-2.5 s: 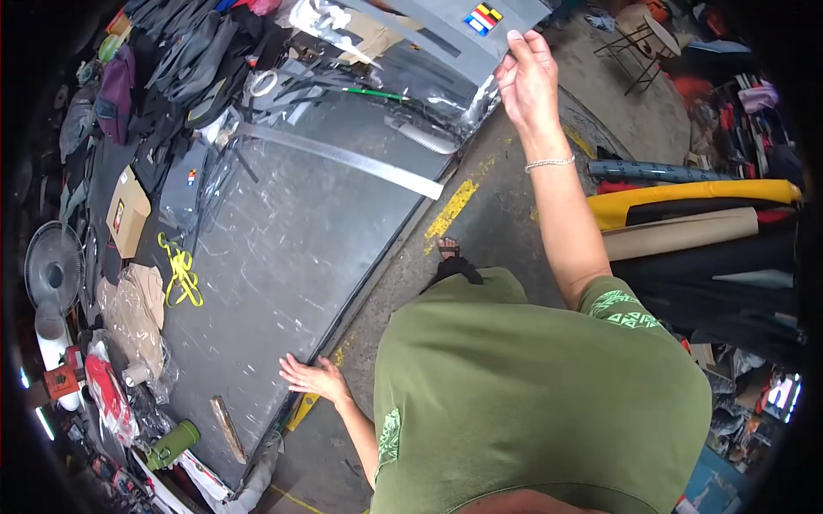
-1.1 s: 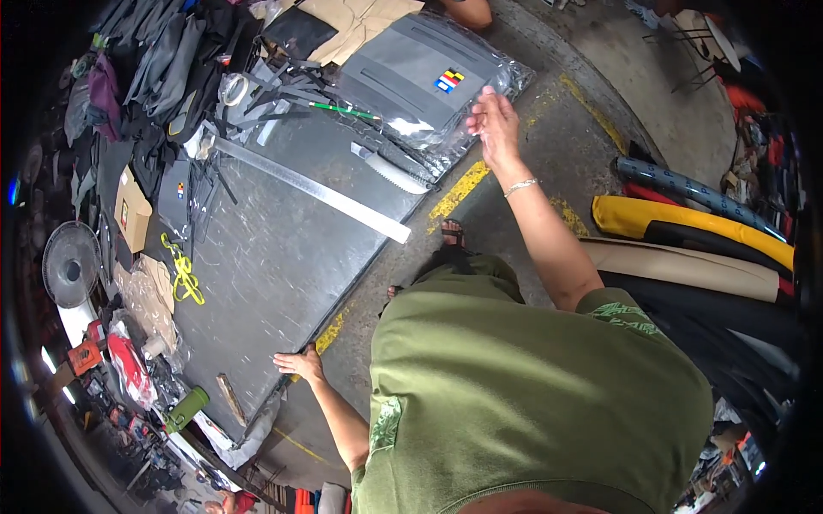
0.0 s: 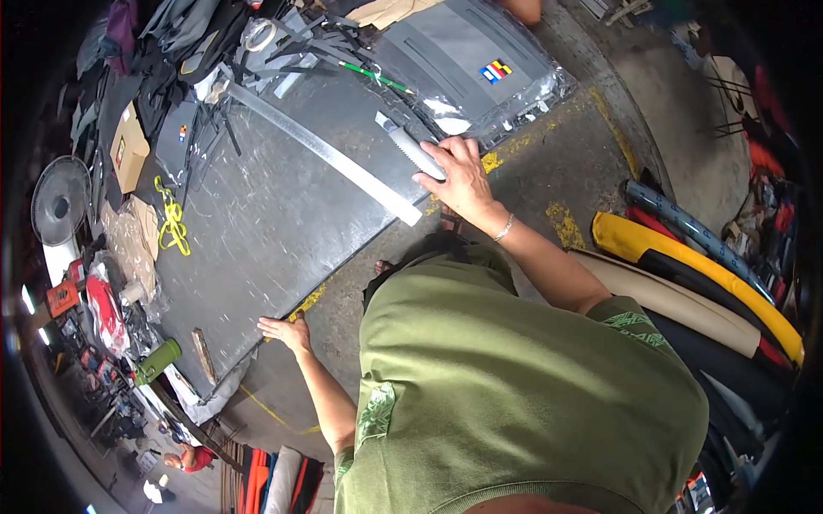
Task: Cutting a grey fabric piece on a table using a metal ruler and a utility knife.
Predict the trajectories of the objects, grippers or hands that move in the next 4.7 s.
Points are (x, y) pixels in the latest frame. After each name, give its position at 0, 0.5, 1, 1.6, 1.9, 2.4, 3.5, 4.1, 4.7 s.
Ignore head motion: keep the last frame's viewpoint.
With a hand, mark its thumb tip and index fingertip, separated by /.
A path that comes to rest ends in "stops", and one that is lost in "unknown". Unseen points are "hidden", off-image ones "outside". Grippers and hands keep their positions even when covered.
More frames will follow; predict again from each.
silver utility knife: (413, 148) (413, 148) (415, 143) (386, 166) (368, 176) (358, 177) (365, 173) stops
clear plastic blade case: (294, 76) (294, 76) (294, 76) (294, 76) (294, 76) (294, 76) (288, 85) (257, 154) (262, 192)
left hand: (304, 310)/(260, 318) (308, 309)/(264, 319) (312, 309)/(266, 319) (321, 298)/(271, 310) (318, 307)/(272, 314) (263, 274)/(261, 280) (294, 99)/(291, 81) (264, 166)/(272, 161) (296, 243)/(308, 227)
right hand: (423, 179)/(429, 143) (424, 177)/(430, 143) (442, 147)/(443, 139) (419, 161)/(414, 154) (397, 165)/(388, 156) (396, 174)/(392, 159) (420, 258)/(425, 248) (296, 219)/(294, 199) (230, 227)/(241, 242)

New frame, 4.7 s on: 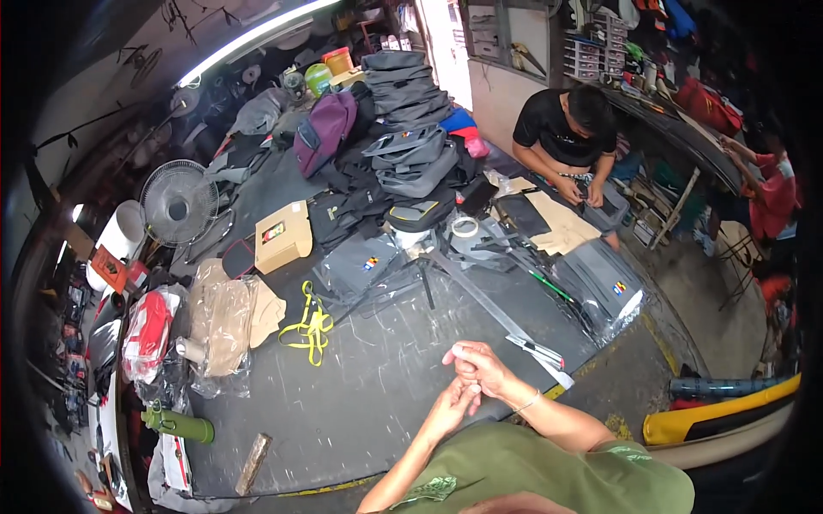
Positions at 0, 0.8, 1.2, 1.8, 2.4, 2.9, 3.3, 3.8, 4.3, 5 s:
clear plastic blade case: (465, 338) (466, 386) (464, 399) (465, 404) (466, 406) (465, 412) (467, 400) (471, 393) (464, 392) (482, 392)
long snap-off blade: hidden hidden hidden hidden hidden (480, 411) (485, 393) (492, 386) (492, 375) (486, 374)
left hand: (482, 388)/(487, 381) (470, 395)/(468, 394) (470, 407)/(468, 401) (471, 410)/(467, 403) (473, 410)/(469, 401) (472, 417)/(470, 409) (476, 404)/(471, 396) (482, 396)/(478, 387) (476, 394)/(472, 386) (481, 401)/(482, 396)
right hand: (459, 345)/(454, 364) (479, 386)/(471, 385) (481, 394)/(474, 397) (482, 400)/(480, 396) (485, 403)/(489, 397) (491, 409)/(487, 405) (501, 390)/(500, 385) (506, 379)/(507, 374) (512, 363)/(513, 358) (529, 327)/(510, 335)

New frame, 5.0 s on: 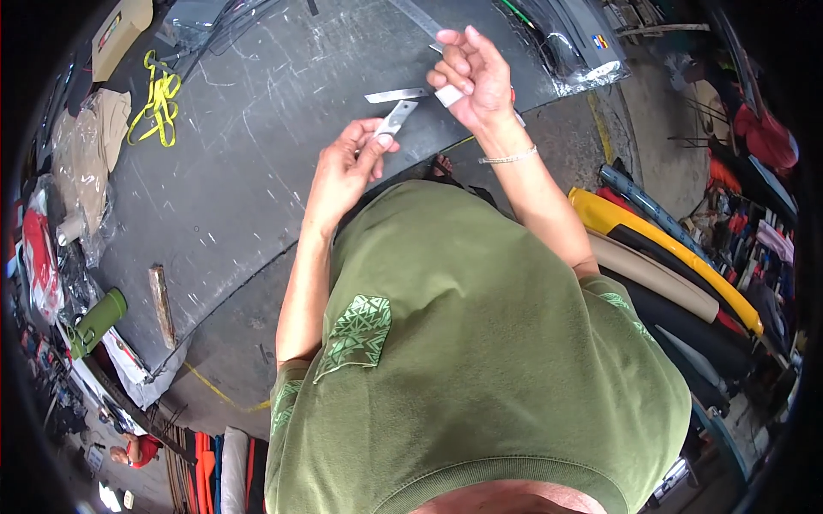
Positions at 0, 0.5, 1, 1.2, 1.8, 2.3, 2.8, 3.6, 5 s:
clear plastic blade case: (392, 122) (399, 125) (406, 128) (409, 126) (419, 123) (426, 131) (441, 129) (446, 134) hidden
small clear case cap: (449, 94) (451, 94) (438, 109) (435, 114) (444, 113) (446, 123) (459, 122) hidden hidden
right hand: (472, 31)/(438, 39) (486, 29)/(453, 38) (465, 39)/(429, 53) (462, 42)/(427, 58) (502, 45)/(463, 54) (494, 54)/(460, 67) (504, 60)/(481, 69) (493, 66)/(464, 78) (788, 279)/(788, 260)

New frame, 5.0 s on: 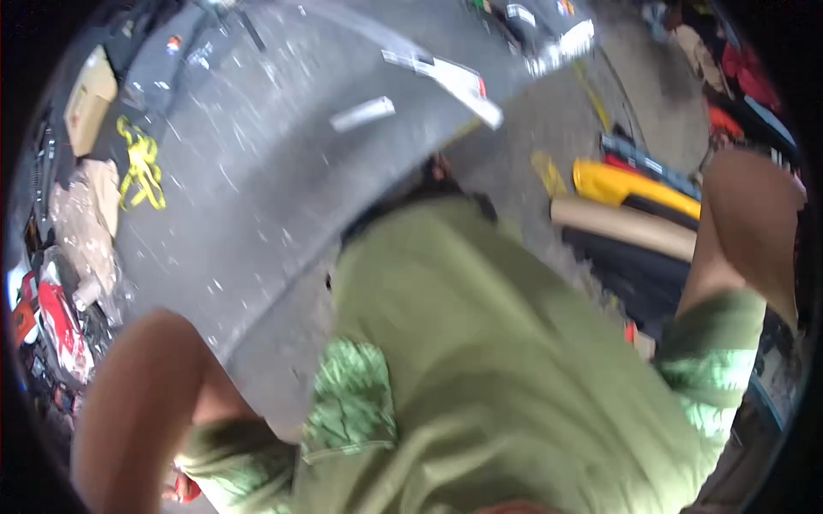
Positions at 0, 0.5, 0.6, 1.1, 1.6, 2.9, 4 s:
silver utility knife: (440, 72) (440, 72) (440, 72) (439, 75) (430, 53) (380, 118) (339, 135)

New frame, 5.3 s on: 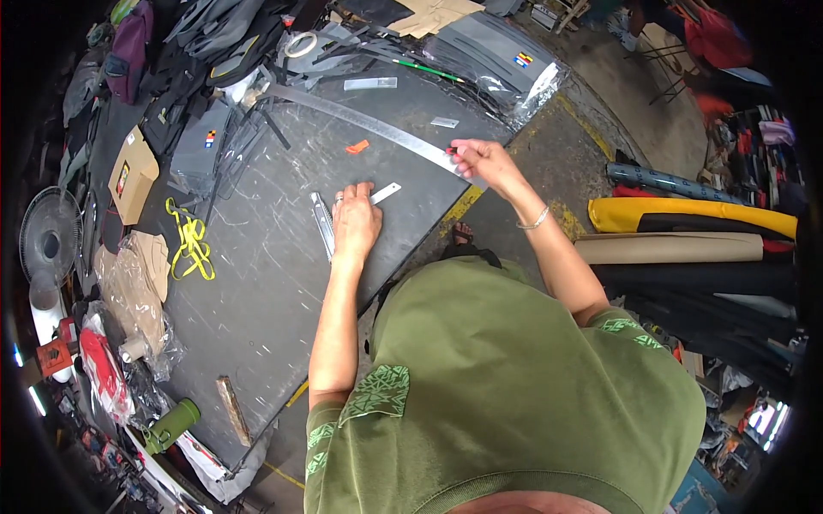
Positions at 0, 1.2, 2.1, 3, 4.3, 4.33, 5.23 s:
silver utility knife: (323, 224) (323, 224) (323, 224) (323, 224) (313, 193) (312, 194) (309, 204)
long snap-off blade: (383, 194) (393, 204) (394, 203) (408, 212) (379, 207) (378, 208) (338, 210)
small red and black blade slider: (451, 152) (418, 193) (414, 189) (435, 196) hidden hidden (363, 218)
left hand: (375, 209)/(372, 186) (385, 209)/(381, 196) (394, 204)/(389, 206) (385, 208)/(378, 199) (277, 189)/(309, 166) (273, 192)/(306, 166) (272, 203)/(303, 171)
right hand: (464, 148)/(455, 146) (428, 198)/(421, 193) (427, 196)/(421, 188) (429, 206)/(436, 199) (409, 216)/(414, 221) (409, 216)/(414, 221) (384, 227)/(369, 214)

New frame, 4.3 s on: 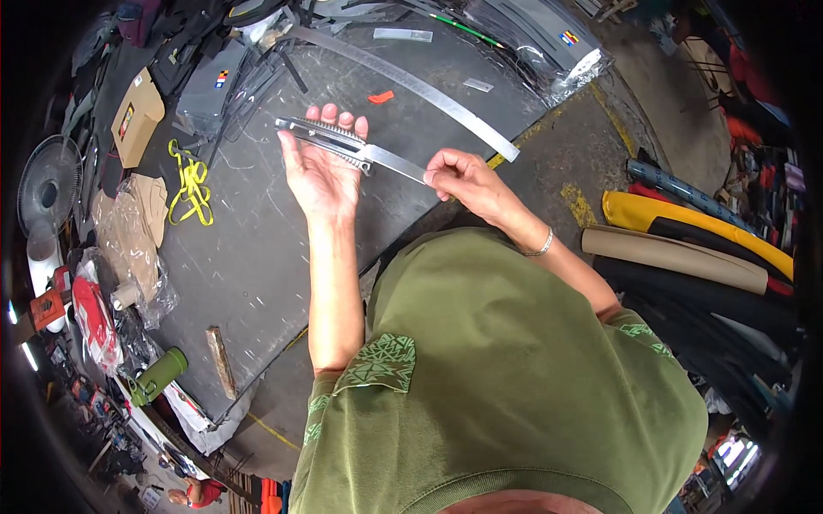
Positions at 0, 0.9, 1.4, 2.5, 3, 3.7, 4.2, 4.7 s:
silver utility knife: (325, 141) (321, 151) (328, 165) (305, 196) (313, 177) (302, 182) (294, 212) (288, 216)
long snap-off blade: (395, 163) (351, 161) (354, 172) hidden hidden hidden hidden hidden
orange knife end cap: (381, 96) (381, 96) (381, 96) (366, 100) (358, 129) (342, 191) (312, 231) (289, 250)
small red and black blade slider: hidden (379, 172) (381, 175) (313, 197) hidden hidden hidden hidden
left hand: (282, 136)/(323, 111) (280, 148)/(318, 115) (311, 155)/(333, 130) (262, 197)/(290, 169) (275, 173)/(304, 151) (274, 175)/(294, 160) (272, 191)/(288, 178) (280, 203)/(290, 182)
right hand: (429, 176)/(433, 182) (400, 184)/(386, 168) (383, 188)/(382, 180) (376, 103)/(374, 102) (364, 189)/(363, 181) (359, 199)/(349, 185) (330, 223)/(335, 220) (323, 239)/(324, 229)

